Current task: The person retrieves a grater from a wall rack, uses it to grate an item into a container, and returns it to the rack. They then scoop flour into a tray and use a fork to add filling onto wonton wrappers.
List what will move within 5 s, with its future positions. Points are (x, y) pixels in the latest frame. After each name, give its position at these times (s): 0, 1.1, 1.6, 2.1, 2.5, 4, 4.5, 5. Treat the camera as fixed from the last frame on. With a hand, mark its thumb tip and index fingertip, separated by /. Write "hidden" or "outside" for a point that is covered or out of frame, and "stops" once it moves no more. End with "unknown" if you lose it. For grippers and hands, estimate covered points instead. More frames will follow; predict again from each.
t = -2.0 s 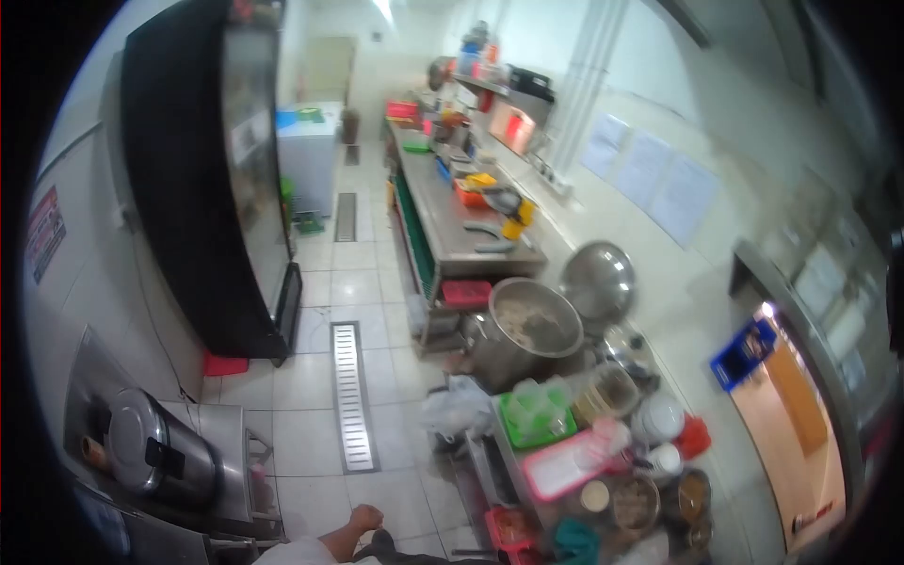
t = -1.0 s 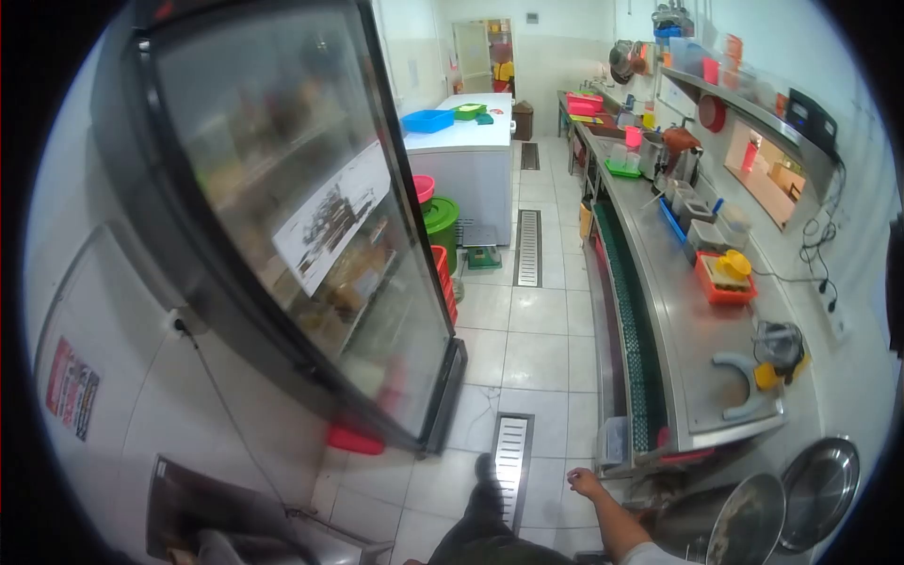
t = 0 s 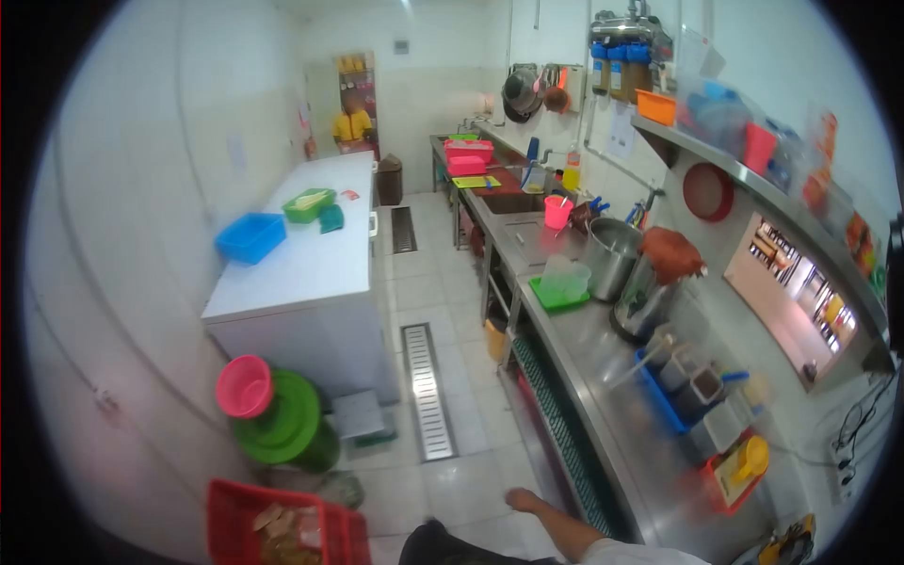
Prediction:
left hand: (416, 557)/(417, 554) (413, 278)/(411, 277) (411, 219)/(410, 224) (421, 183)/(420, 187) (432, 177)/(432, 181) unknown
right hand: (504, 501)/(506, 499) (459, 276)/(457, 273) (471, 145)/(470, 144) (532, 73)/(539, 73) (543, 74)/(549, 73) unknown

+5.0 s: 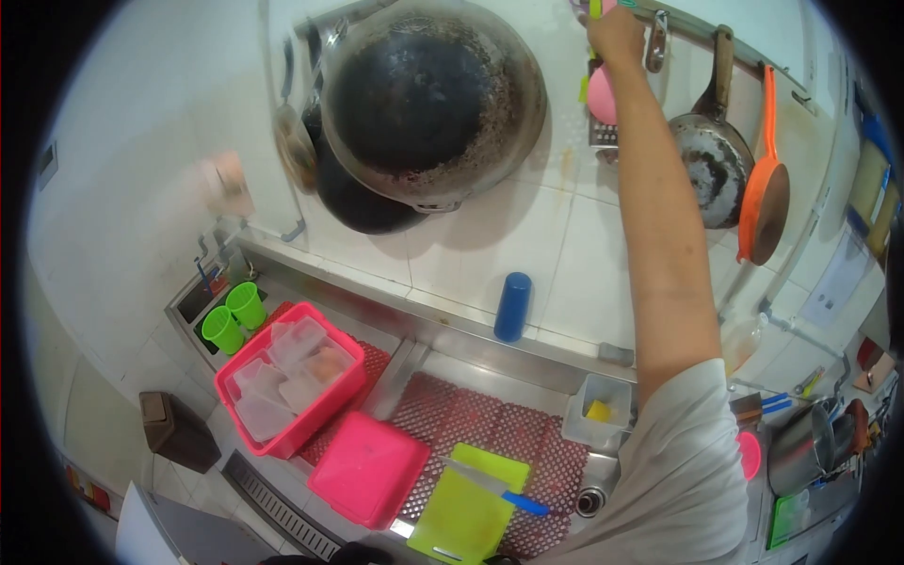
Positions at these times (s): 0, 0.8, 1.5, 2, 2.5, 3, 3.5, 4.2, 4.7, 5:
pink plastic rice paddle: (603, 89) (584, 155) (393, 496) (452, 495) (425, 501) (277, 553) outside hidden hidden hidden
flat metal grater: (602, 130) (560, 164) (388, 488) (407, 456) (383, 534) outside outside outside outside outside
lime green silicone brush: (589, 64) (537, 108) (365, 491) (378, 498) (340, 556) outside outside hidden hidden hidden
left hand: outside/(395, 564) (397, 550)/(403, 544) (434, 503)/(421, 488) (411, 509)/(395, 495) (368, 559)/(356, 546) outside outside unknown
right hand: (592, 15)/(606, 16) (561, 62)/(533, 47) (384, 511)/(378, 485) (428, 461)/(430, 461) (393, 467)/(419, 473) outside outside outside unknown

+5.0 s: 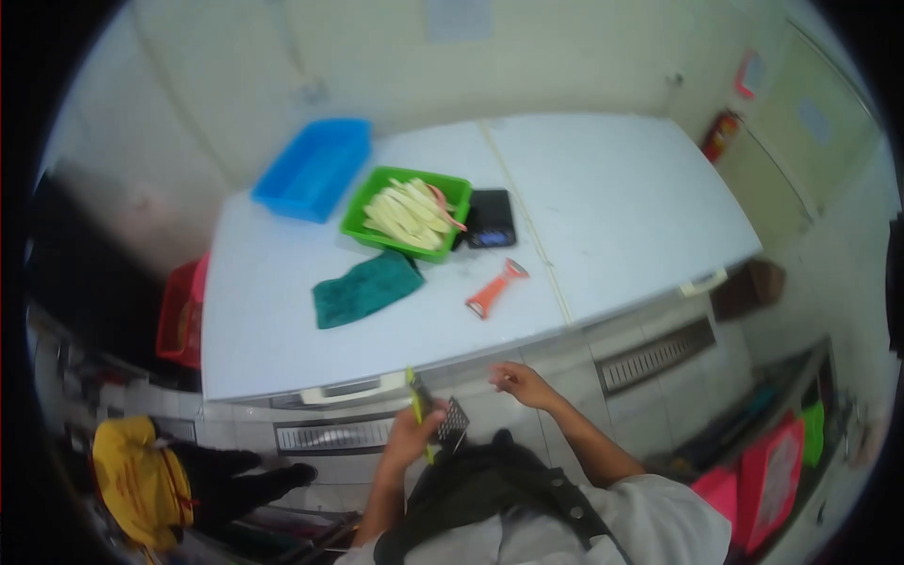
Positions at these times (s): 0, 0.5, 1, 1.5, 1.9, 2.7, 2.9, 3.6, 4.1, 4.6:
flat metal grater: (451, 424) (526, 478) hidden hidden hidden hidden hidden hidden hidden hidden
lime green silicone brush: (420, 410) (556, 463) outside outside outside outside outside outside (174, 445) (183, 438)
left hand: (440, 413)/(442, 408) (536, 485)/(539, 479) outside outside outside outside outside (316, 559)/(317, 557) (212, 477)/(216, 475) (176, 477)/(179, 475)
right hand: (497, 378)/(491, 364) (546, 494)/(565, 487) unknown

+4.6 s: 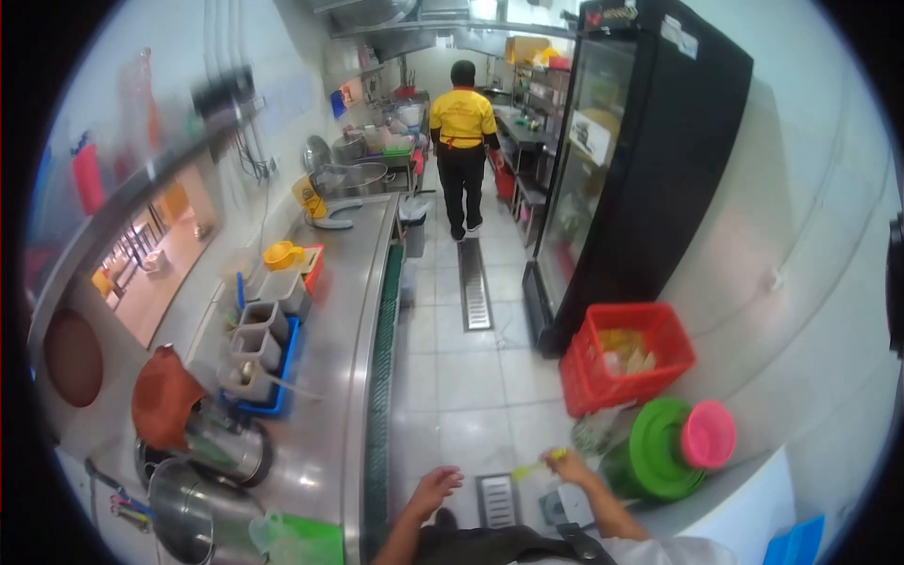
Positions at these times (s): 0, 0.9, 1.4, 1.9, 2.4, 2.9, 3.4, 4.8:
lime green silicone brush: (537, 463) (520, 254) (510, 211) (504, 185) (467, 148) (438, 121) (415, 101) (409, 107)
left hand: (456, 475)/(460, 469) (430, 329)/(440, 325) (450, 224)/(449, 226) (439, 208)/(440, 211) (443, 171)/(442, 174) (437, 142)/(437, 144) (422, 125)/(423, 126) (416, 126)/(413, 128)
right hand: (547, 463)/(546, 462) (516, 252)/(516, 253) (514, 268)/(517, 269) (496, 179)/(499, 184) (497, 177)/(498, 180) (474, 154)/(474, 156) (416, 99)/(416, 100) (409, 107)/(408, 108)

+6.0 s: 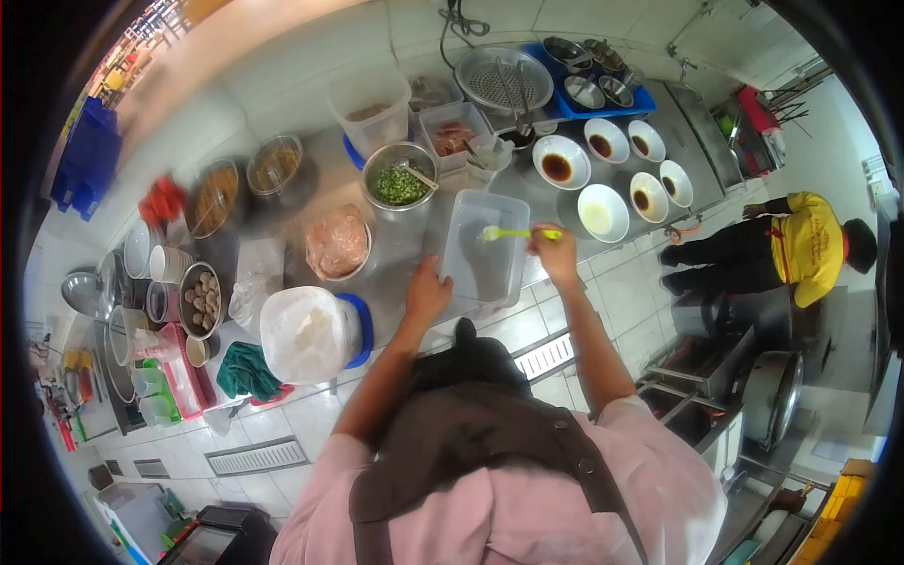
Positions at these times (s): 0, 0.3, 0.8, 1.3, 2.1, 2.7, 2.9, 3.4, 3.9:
lime green silicone brush: (518, 234) (464, 250) (297, 323) (322, 309) (427, 288) (394, 267) (420, 261) (459, 254) (464, 251)
clear rectangular plastic container: (484, 247) (438, 269) (406, 291) (406, 291) (406, 291) (406, 291) (408, 287) (432, 282) (434, 257)
left hand: (444, 276)/(431, 262) (409, 321)/(402, 316) (386, 366)/(386, 367) (363, 389)/(362, 385) (361, 405)/(361, 404) (374, 381)/(378, 383) (394, 344)/(391, 336) (423, 334)/(413, 309) (418, 314)/(406, 294)
right hand: (533, 233)/(527, 236) (477, 244)/(476, 246) (299, 316)/(303, 312) (337, 283)/(337, 287) (438, 278)/(435, 273) (411, 267)/(410, 265) (428, 265)/(430, 263) (470, 254)/(469, 249) (474, 259)/(470, 252)

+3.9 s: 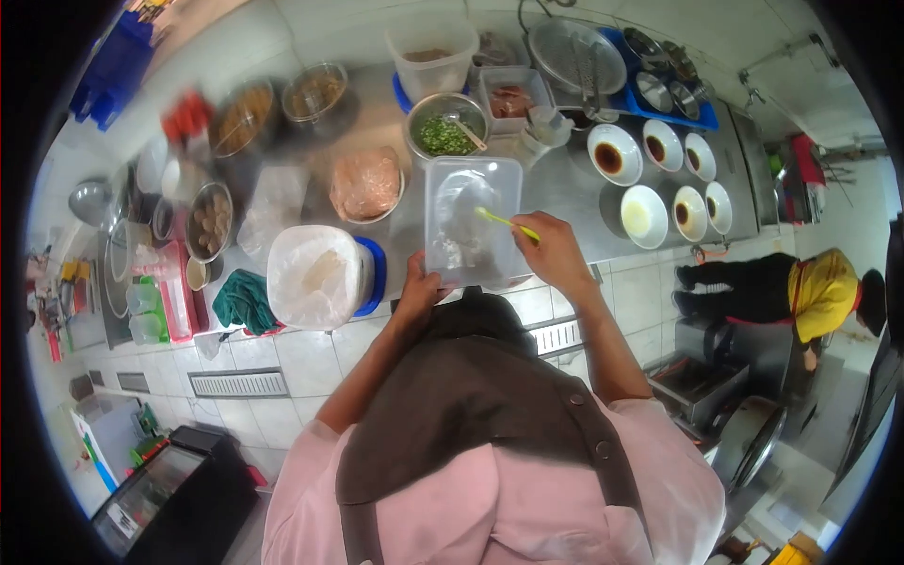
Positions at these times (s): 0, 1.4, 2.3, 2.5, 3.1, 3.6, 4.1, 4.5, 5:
lime green silicone brush: (506, 223) (372, 241) (465, 193) (479, 205) (470, 199) (476, 195) (472, 208) (496, 184) (515, 225)
clear rectangular plastic container: (472, 222) (453, 220) (468, 228) (463, 229) (473, 218) (477, 214) (466, 205) (476, 209) (451, 220)
left hand: (439, 276)/(429, 251) (405, 327)/(408, 318) (432, 266)/(424, 261) (433, 269)/(427, 266) (434, 261)/(431, 230) (433, 258)/(429, 229) (433, 252)/(426, 228) (423, 261)/(415, 220) (426, 274)/(420, 246)
right hand: (515, 234)/(512, 226) (411, 222)/(403, 225) (484, 203)/(487, 204) (492, 207)/(493, 207) (479, 216)/(476, 207) (485, 218)/(482, 203) (487, 229)/(483, 215) (503, 216)/(499, 202) (541, 224)/(532, 223)

